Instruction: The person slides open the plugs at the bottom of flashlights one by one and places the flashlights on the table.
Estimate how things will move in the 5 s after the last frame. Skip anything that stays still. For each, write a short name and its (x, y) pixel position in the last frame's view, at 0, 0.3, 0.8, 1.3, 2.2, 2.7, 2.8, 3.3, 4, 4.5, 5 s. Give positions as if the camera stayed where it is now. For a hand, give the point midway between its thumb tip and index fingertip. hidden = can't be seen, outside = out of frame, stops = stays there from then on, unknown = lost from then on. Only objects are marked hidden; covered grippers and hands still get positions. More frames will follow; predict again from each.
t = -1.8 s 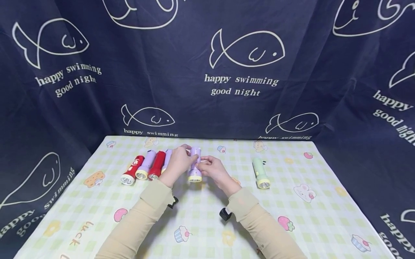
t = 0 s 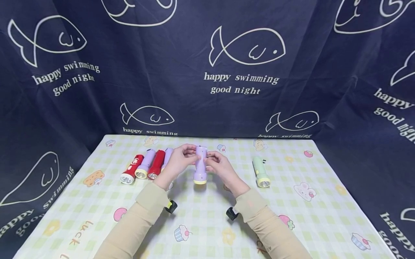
purple flashlight with yellow rim: (200, 165) (201, 167) (202, 169) (202, 169) (206, 169) (207, 170) stops
left hand: (202, 153) (203, 154) (204, 157) (204, 157) (207, 155) (207, 157) (207, 157) (208, 157) (210, 157) stops

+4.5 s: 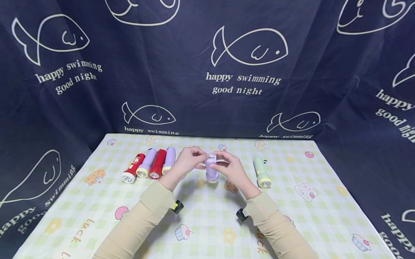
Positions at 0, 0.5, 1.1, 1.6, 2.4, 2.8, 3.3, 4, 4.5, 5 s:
right hand: (215, 160) (215, 161) (215, 162) (214, 162) (214, 162) (217, 159) (220, 154) (222, 153) stops

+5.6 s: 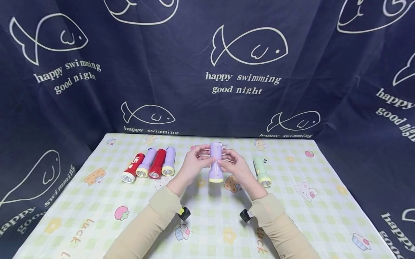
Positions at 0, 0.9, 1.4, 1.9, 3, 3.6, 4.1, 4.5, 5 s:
purple flashlight with yellow rim: (216, 163) (218, 160) (223, 156) (227, 156) (235, 158) (240, 161) (242, 164) (242, 167) (242, 169)
left hand: (217, 153) (220, 151) (224, 156) (229, 162) (238, 164) (243, 167) (246, 169) (247, 171) (248, 174)
right hand: (223, 157) (225, 159) (231, 156) (235, 156) (244, 158) (249, 161) (251, 163) (252, 166) (253, 169)

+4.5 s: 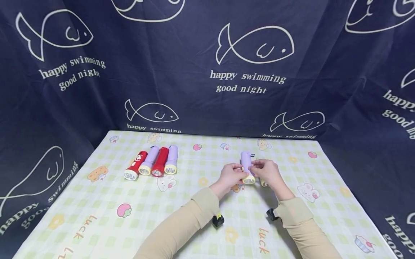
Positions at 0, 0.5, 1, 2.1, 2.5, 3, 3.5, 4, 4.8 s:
left hand: (250, 171) (251, 173) (252, 174) (250, 173) (245, 167) (232, 157) (215, 153) (198, 151) (178, 154)
right hand: (255, 166) (256, 169) (256, 169) (255, 166) (251, 162) (241, 155) (224, 152) (214, 152) (197, 159)

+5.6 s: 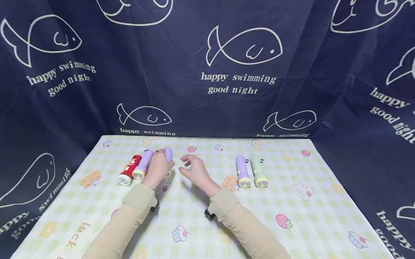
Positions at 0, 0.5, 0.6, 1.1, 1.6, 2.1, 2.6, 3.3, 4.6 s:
purple flashlight with yellow rim: (169, 159) (169, 162) (169, 161) (170, 162) (172, 163) (173, 164) (172, 162) (177, 158) (180, 159)
left hand: (171, 157) (171, 157) (171, 157) (171, 157) (171, 159) (171, 160) (172, 158) (177, 150) (181, 150)

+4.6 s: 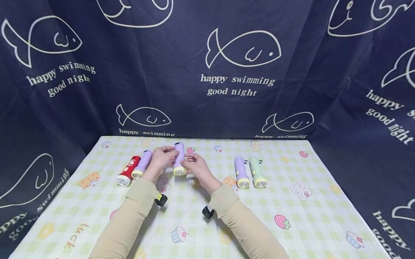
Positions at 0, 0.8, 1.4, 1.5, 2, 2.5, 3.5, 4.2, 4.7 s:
purple flashlight with yellow rim: (180, 159) (186, 164) (189, 166) (189, 166) (191, 164) (192, 163) (195, 163) (197, 161) (199, 161)
left hand: (180, 151) (187, 155) (191, 157) (191, 157) (192, 156) (193, 157) (196, 156) (199, 156) (200, 155)
right hand: (186, 160) (192, 154) (194, 154) (195, 155) (197, 153) (199, 151) (202, 150) stops

